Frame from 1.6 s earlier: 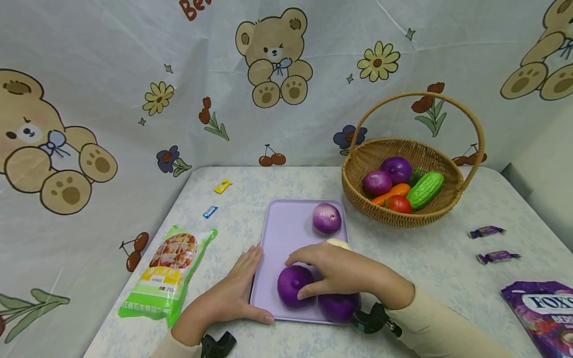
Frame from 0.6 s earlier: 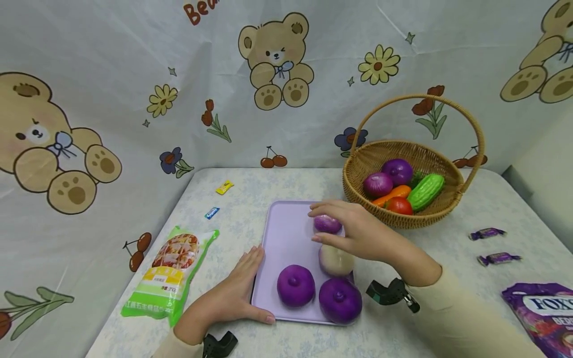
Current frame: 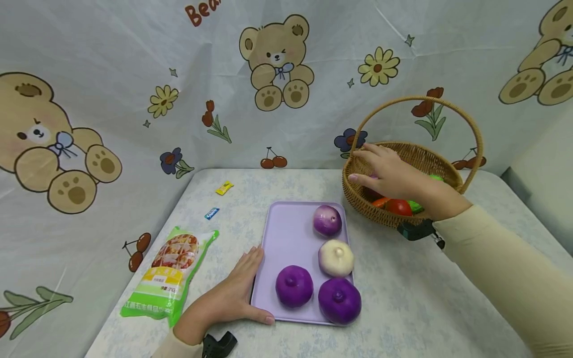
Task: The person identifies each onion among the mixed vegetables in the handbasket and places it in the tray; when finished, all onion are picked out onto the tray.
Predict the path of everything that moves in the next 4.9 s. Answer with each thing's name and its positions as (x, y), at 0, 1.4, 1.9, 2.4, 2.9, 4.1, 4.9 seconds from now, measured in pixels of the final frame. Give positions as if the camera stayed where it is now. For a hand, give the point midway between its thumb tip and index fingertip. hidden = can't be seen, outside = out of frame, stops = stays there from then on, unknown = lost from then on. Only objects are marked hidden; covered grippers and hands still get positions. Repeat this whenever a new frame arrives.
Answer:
right hand: (356, 167) (377, 157) (377, 163) (375, 170) (375, 174) (375, 187) (373, 184)

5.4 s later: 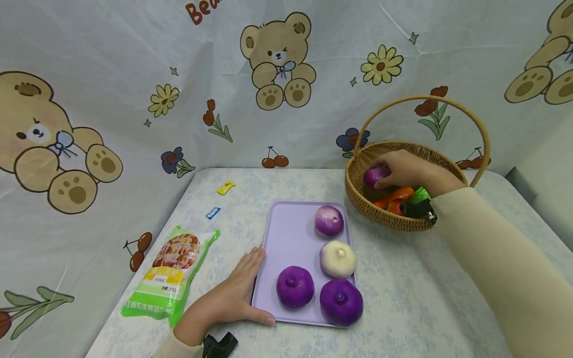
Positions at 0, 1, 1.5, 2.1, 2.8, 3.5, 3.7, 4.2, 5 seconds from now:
magenta striped onion: (377, 176) (360, 172) (332, 195) (306, 230) (298, 250) (300, 250) (294, 247) stops
right hand: (377, 178) (358, 175) (332, 200) (305, 234) (299, 254) (300, 254) (302, 253) (303, 249) (315, 209)

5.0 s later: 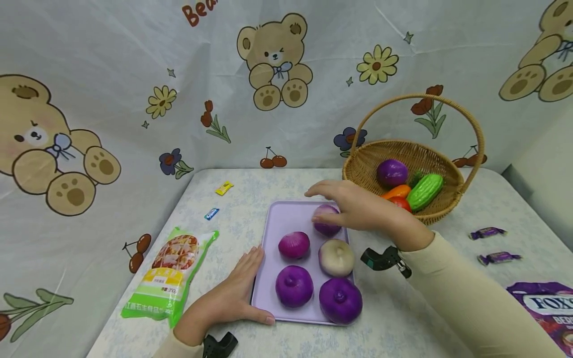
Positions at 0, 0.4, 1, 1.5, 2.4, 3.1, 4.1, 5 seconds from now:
right hand: (313, 209) (343, 175) (378, 146) (381, 148) (383, 157) (390, 166) stops

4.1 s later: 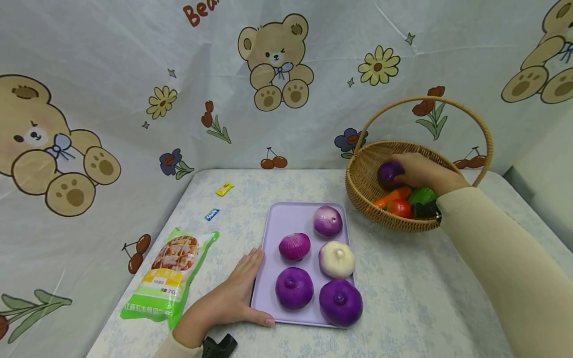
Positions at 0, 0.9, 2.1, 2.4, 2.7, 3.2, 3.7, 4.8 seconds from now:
glossy purple onion: (391, 175) (389, 174) (368, 163) (357, 163) (343, 166) (310, 192) (293, 212) (290, 220)
right hand: (394, 172) (390, 171) (372, 160) (361, 161) (348, 164) (313, 190) (294, 208) (290, 216)

